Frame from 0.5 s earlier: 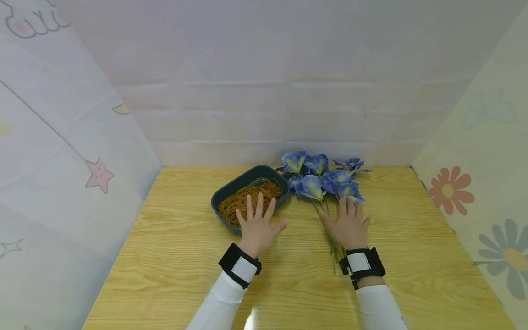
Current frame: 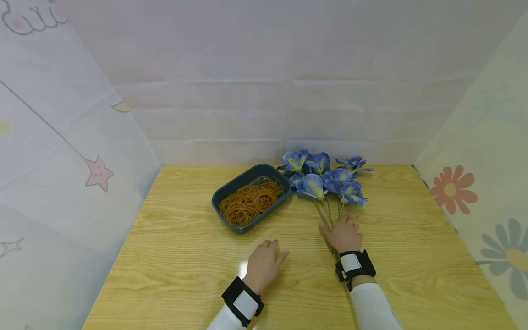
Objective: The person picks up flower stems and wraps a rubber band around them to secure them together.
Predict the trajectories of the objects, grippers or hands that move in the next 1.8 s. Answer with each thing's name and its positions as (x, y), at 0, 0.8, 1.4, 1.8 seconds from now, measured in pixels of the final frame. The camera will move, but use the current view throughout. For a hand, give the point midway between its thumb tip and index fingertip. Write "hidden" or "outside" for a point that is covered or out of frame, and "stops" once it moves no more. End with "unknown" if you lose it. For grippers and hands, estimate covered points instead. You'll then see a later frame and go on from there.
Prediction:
bunch of blue artificial irises: (324, 182) (327, 184) (313, 169) (249, 202)
left hand: (288, 249) (289, 257) (292, 231) (289, 235)
right hand: (341, 220) (348, 230) (339, 229) (306, 254)

